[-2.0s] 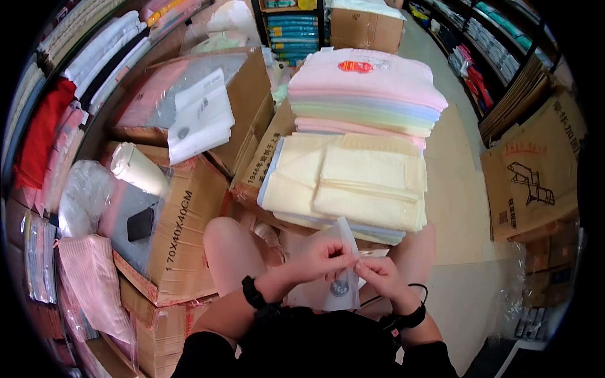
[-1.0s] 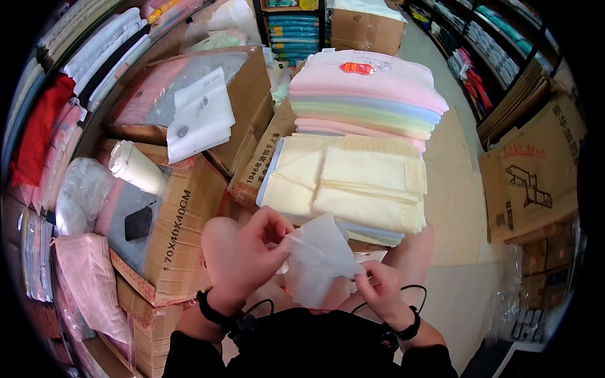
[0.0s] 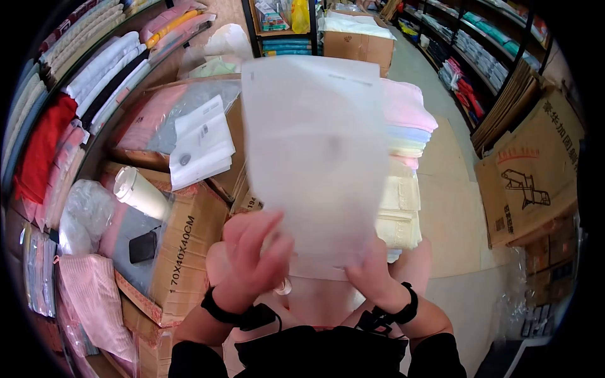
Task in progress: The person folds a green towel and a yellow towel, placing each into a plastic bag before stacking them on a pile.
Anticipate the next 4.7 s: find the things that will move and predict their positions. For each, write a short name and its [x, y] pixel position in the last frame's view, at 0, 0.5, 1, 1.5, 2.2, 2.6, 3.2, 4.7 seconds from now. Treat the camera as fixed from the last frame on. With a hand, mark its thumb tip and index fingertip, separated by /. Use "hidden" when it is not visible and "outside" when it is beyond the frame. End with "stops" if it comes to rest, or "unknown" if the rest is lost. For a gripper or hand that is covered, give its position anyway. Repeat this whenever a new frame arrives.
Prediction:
translucent plastic bag: [315, 161] [321, 205] [301, 204] [283, 201] [294, 200] [306, 184] [313, 197] [336, 214]
folded yellow towel: [399, 210] [399, 210] [399, 210] [357, 208] [365, 182] [410, 213] [371, 245] [377, 246]
left hand: [280, 239]/[287, 236] [304, 233]/[305, 227] [286, 224]/[286, 218] [264, 219]/[262, 216] [283, 217]/[281, 215] [302, 203]/[297, 197] [344, 232]/[348, 220] [349, 266]/[352, 261]
right hand: [341, 243]/[353, 205] [356, 255]/[362, 229] [330, 244]/[321, 230] [367, 204]/[365, 183] [368, 206]/[361, 173] [425, 227]/[414, 198] [380, 257]/[373, 226] [375, 242]/[388, 200]

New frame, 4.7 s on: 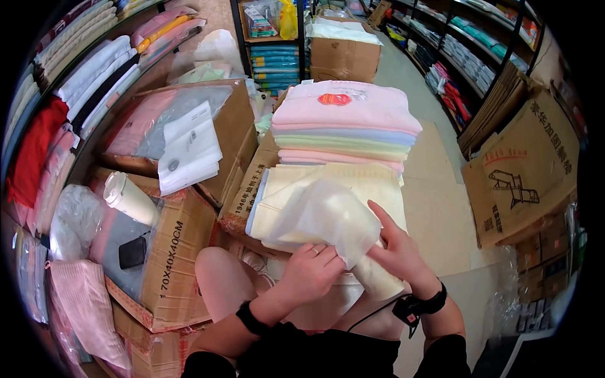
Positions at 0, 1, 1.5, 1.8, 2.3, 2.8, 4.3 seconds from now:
translucent plastic bag: [321, 217] [299, 191] [290, 189] [304, 184] [311, 183] [336, 176] [341, 196]
folded yellow towel: [363, 248] [340, 233] [335, 240] [320, 218] [324, 209] [352, 212] [345, 203]
left hand: [336, 267]/[339, 263] [343, 208]/[339, 200] [328, 213]/[324, 211] [353, 220]/[349, 220] [359, 228]/[360, 224] [327, 245]/[314, 241] [363, 250]/[351, 244]
right hand: [361, 244]/[373, 203] [356, 248]/[364, 227] [351, 258]/[353, 232] [352, 258]/[357, 232] [349, 257]/[356, 236] [384, 230]/[385, 216] [369, 236]/[369, 220]

